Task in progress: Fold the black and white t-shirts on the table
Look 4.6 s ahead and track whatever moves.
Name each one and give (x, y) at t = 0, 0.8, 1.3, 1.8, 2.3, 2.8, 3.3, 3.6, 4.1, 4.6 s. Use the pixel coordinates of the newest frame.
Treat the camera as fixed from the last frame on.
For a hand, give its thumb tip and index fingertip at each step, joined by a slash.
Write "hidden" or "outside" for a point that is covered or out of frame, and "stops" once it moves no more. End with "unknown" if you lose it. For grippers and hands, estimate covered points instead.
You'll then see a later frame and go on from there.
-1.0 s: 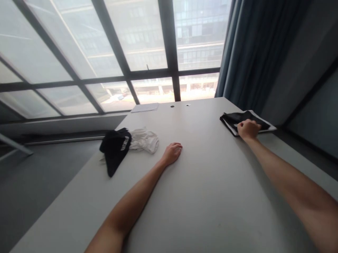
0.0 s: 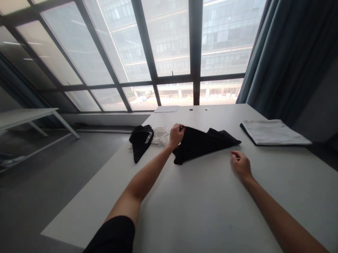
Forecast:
plain black t-shirt: (202, 143) (155, 133) (153, 132) stops
white t-shirt: (275, 133) (275, 133) (275, 133) (275, 133) (277, 128) (228, 154) (229, 153) (206, 151) (206, 159) (187, 152)
left hand: (183, 126)/(184, 126) (155, 137)/(147, 134) unknown
right hand: (234, 155)/(231, 152) (230, 157)/(227, 154) (229, 157)/(225, 155) (230, 155)/(226, 152) (260, 135)/(260, 137) (232, 154)/(229, 153) (253, 155)/(247, 153) (252, 155)/(247, 155) (245, 158)/(241, 158) (244, 159)/(239, 158)

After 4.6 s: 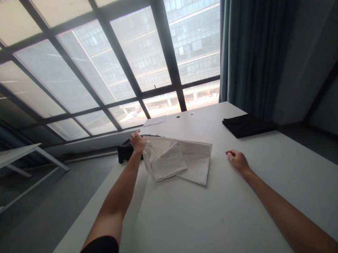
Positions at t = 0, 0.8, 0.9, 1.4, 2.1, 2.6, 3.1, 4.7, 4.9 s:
white t-shirt: (175, 160) (140, 123) (133, 123) (135, 146) (134, 150) (130, 160) stops
black t-shirt with pink lettering: (249, 125) (249, 125) (249, 125) (249, 125) (249, 125) (249, 125) (249, 125) (233, 141) (232, 142)
left hand: (148, 135)/(145, 130) (111, 104)/(114, 106) (102, 102)/(105, 103) (149, 145)/(142, 139) (156, 147)/(149, 143) (180, 150)/(178, 142) (201, 158)/(203, 151) (213, 148)/(216, 144) (217, 147)/(219, 148)
right hand: (229, 153)/(226, 153) (228, 155)/(225, 155) (228, 155)/(225, 155) (228, 154)/(225, 155) (228, 154)/(225, 155) (227, 154)/(224, 154) (227, 153)/(224, 152) (216, 161)/(215, 168) (216, 162)/(215, 169)

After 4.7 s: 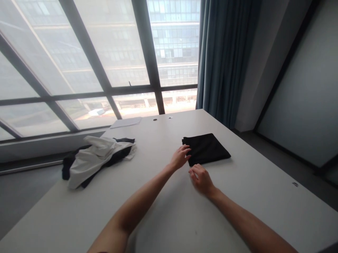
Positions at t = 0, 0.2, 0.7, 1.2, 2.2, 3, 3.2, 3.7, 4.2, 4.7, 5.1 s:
black t-shirt with pink lettering: (207, 148) (206, 149) (171, 130) (105, 152) (103, 152) stops
left hand: (189, 156)/(192, 152) (193, 154)/(195, 155) (143, 100)/(144, 102) (102, 129)/(97, 127) (179, 173)/(179, 164) (178, 173)/(179, 163) unknown
right hand: (191, 170)/(191, 177) (192, 171)/(191, 178) (187, 182)/(188, 188) (186, 182)/(187, 188) (196, 162)/(192, 159) (180, 173)/(179, 164) (180, 172)/(179, 164) unknown

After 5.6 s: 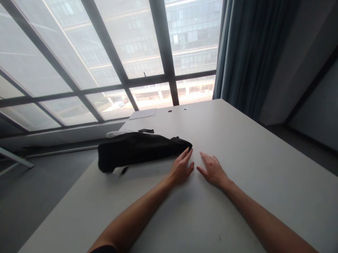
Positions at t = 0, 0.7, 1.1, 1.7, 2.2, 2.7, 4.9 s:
black t-shirt with pink lettering: (142, 149) (157, 159) (191, 164) (190, 165) (190, 164) (189, 164) (205, 168)
left hand: (192, 164)/(193, 150) (169, 156)/(174, 151) (156, 148)/(156, 144) (147, 148)/(148, 145) (158, 161)/(159, 152) (160, 166)/(161, 159) (153, 191)/(159, 181)
right hand: (199, 166)/(200, 153) (211, 158)/(206, 154) (246, 158)/(241, 153) (244, 153)/(241, 150) (230, 152)/(228, 146) (229, 154)/(227, 149) unknown

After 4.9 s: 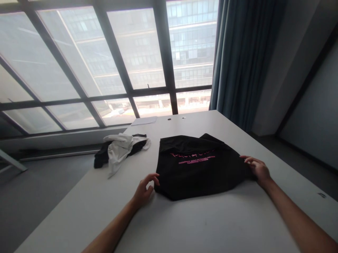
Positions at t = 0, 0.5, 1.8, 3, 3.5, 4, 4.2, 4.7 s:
black t-shirt with pink lettering: (196, 167) (196, 168) (204, 156) (189, 151) (194, 152) (193, 150) (194, 151) (198, 152)
left hand: (152, 186)/(157, 177) (164, 156)/(166, 151) (160, 151)/(156, 154) (179, 132)/(178, 129) (167, 139)/(168, 137) unknown

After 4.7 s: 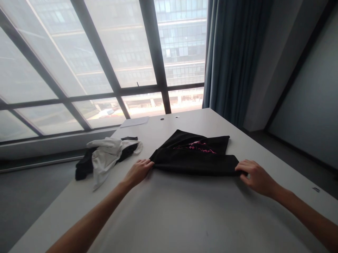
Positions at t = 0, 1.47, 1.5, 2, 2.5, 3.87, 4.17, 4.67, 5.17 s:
black t-shirt with pink lettering: (194, 155) (192, 150) (191, 150) (189, 153) (189, 157) (196, 186) (197, 192) (193, 184) (193, 176)
left hand: (149, 167)/(154, 167) (160, 128)/(157, 123) (160, 128)/(157, 123) (154, 153)/(151, 148) (147, 170)/(147, 163) outside/(136, 241) (142, 193)/(147, 186) (154, 151)/(153, 151) (155, 136)/(155, 138)
right hand: (243, 174)/(236, 174) (211, 121)/(212, 117) (211, 121)/(212, 117) (218, 151)/(219, 145) (232, 155)/(232, 150) (292, 216)/(280, 207) (261, 181)/(253, 176) (224, 143)/(223, 143) (209, 129)/(209, 130)

